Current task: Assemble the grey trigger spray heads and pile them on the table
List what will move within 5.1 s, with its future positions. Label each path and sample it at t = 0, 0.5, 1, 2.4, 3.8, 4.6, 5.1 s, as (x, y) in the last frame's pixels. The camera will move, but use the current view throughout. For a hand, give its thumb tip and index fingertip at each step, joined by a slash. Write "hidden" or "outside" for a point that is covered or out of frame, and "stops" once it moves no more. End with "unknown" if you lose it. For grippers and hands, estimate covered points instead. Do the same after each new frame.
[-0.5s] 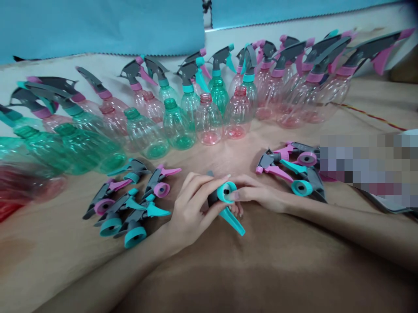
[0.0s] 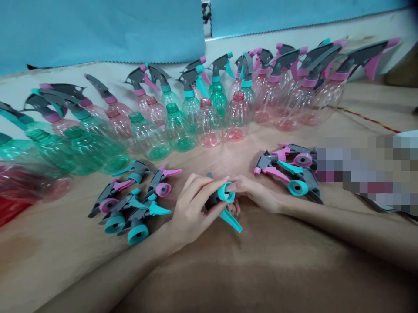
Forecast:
grey spray head with teal trigger: (221, 199) (173, 170) (166, 165) stops
white washer: (228, 190) (158, 171) stops
grey spray head with pink trigger: (268, 166) (268, 166) (268, 166) (214, 193) (224, 202) (225, 201) (219, 196)
left hand: (226, 198)/(230, 182) (172, 182)/(149, 160) (176, 195)/(174, 190) (224, 193)/(227, 179) (230, 203)/(234, 191) (230, 201)/(233, 191) (227, 196)/(228, 183)
right hand: (223, 189)/(230, 208) (225, 176)/(226, 199) (214, 212)/(229, 216) (235, 187)/(235, 188) (236, 199)/(227, 188) (236, 200)/(228, 188) (239, 200)/(227, 184)

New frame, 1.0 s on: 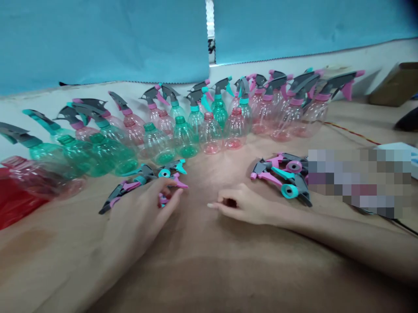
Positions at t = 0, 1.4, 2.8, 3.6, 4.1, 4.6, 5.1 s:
grey spray head with pink trigger: (264, 171) (214, 193) (223, 201) (224, 200) (219, 196) (213, 188) (214, 190)
white washer: hidden hidden hidden hidden (228, 215) (230, 218) (234, 179)
left hand: (182, 192)/(180, 188) (224, 194)/(227, 181) (228, 202)/(232, 191) (229, 201)/(232, 191) (226, 196)/(227, 184) (216, 189)/(213, 174) (220, 192)/(217, 176)
right hand: (214, 208)/(227, 214) (233, 188)/(234, 189) (234, 199)/(227, 188) (235, 199)/(227, 189) (237, 200)/(226, 185) (230, 235)/(231, 220) (231, 189)/(233, 187)

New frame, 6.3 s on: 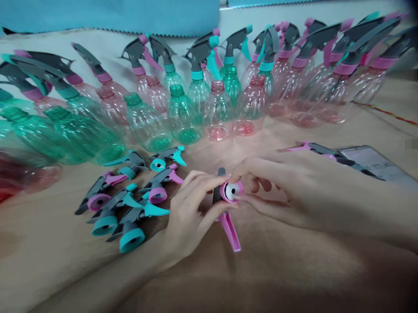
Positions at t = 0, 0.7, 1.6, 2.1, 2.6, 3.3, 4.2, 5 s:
grey spray head with pink trigger: (226, 200) (225, 200) (224, 203) (223, 202) (222, 203) (224, 196) (224, 194) (129, 187)
white washer: (233, 190) (231, 190) hidden hidden hidden hidden (229, 188) (92, 202)
grey spray head with teal trigger: (330, 189) (330, 189) (330, 189) (330, 189) (330, 189) (330, 189) (330, 189) (322, 196)
white washer: (324, 198) (324, 198) (324, 198) (324, 198) (324, 198) (324, 198) (324, 198) (315, 197)
left hand: (237, 206)/(232, 183) (238, 206)/(233, 184) (236, 206)/(236, 187) (234, 204)/(235, 186) (234, 204)/(234, 187) (234, 201)/(231, 182) (230, 196)/(232, 169) (122, 205)/(105, 187)

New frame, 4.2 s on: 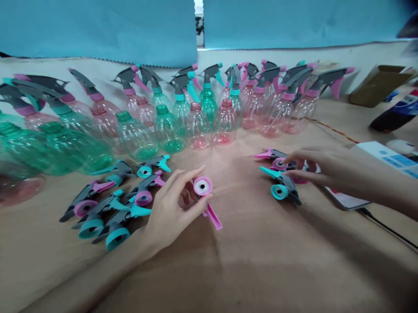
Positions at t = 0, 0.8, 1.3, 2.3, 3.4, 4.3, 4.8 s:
grey spray head with pink trigger: (203, 195) (117, 193) (107, 203) stops
white washer: (202, 186) (89, 200) hidden hidden hidden hidden hidden
grey spray head with teal trigger: (283, 186) (275, 187) (248, 198) (225, 198) (224, 194) (222, 194) (224, 197)
white washer: (279, 191) (273, 191) (248, 199) (229, 201) (227, 197) (226, 195) hidden
grey spray head with pink trigger: (278, 159) (278, 159) (278, 159) (278, 159) (247, 170) hidden hidden
left hand: (205, 194)/(205, 172) (113, 204)/(98, 190) unknown
right hand: (284, 172)/(285, 168) (270, 200)/(264, 193) (245, 216)/(253, 202) (254, 203)/(250, 194) (260, 176)/(246, 169) unknown

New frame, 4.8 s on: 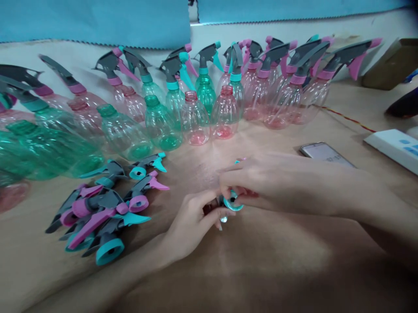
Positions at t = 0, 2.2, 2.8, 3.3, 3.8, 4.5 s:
grey spray head with teal trigger: (227, 202) (216, 195) (209, 191) (213, 193) (215, 196) (212, 191)
white washer: hidden (222, 196) (214, 189) (218, 193) (220, 197) (216, 192)
left hand: (233, 209)/(233, 212) (223, 210)/(221, 189) (215, 201)/(211, 186) (218, 206)/(216, 189) (221, 209)/(219, 194) (217, 203)/(216, 189)

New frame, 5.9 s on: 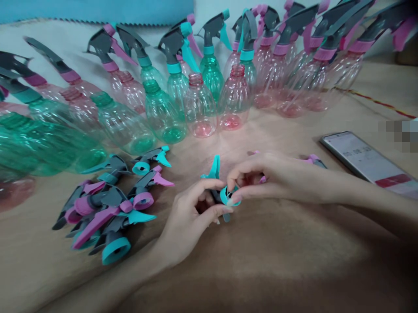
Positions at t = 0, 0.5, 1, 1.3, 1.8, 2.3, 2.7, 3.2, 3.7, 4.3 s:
grey spray head with teal trigger: (224, 192) (223, 191) (218, 186) (220, 187) (221, 190) (221, 191) (222, 189) (217, 188) (174, 190) (94, 205)
white washer: (231, 194) (238, 193) (223, 184) (225, 187) (226, 190) (228, 192) (214, 191) (196, 189) (177, 188) hidden
grey spray head with pink trigger: (263, 177) (263, 177) (263, 177) (263, 177) (263, 177) (263, 177) (263, 177) (263, 177) (263, 177) (265, 190)
left hand: (232, 208)/(228, 191) (230, 204)/(228, 188) (226, 200)/(222, 182) (227, 202)/(224, 184) (227, 203)/(226, 184) (228, 204)/(227, 186) (228, 202)/(227, 183) (225, 200)/(221, 183) (183, 200)/(183, 170) (108, 224)/(102, 209)
right hand: (233, 201)/(235, 201) (241, 191)/(241, 195) (226, 197)/(231, 197) (232, 193)/(232, 190) (239, 190)/(229, 193) (234, 196)/(229, 196) (237, 190)/(232, 192) (233, 195)/(231, 195) (234, 221)/(219, 211) (260, 198)/(254, 188)

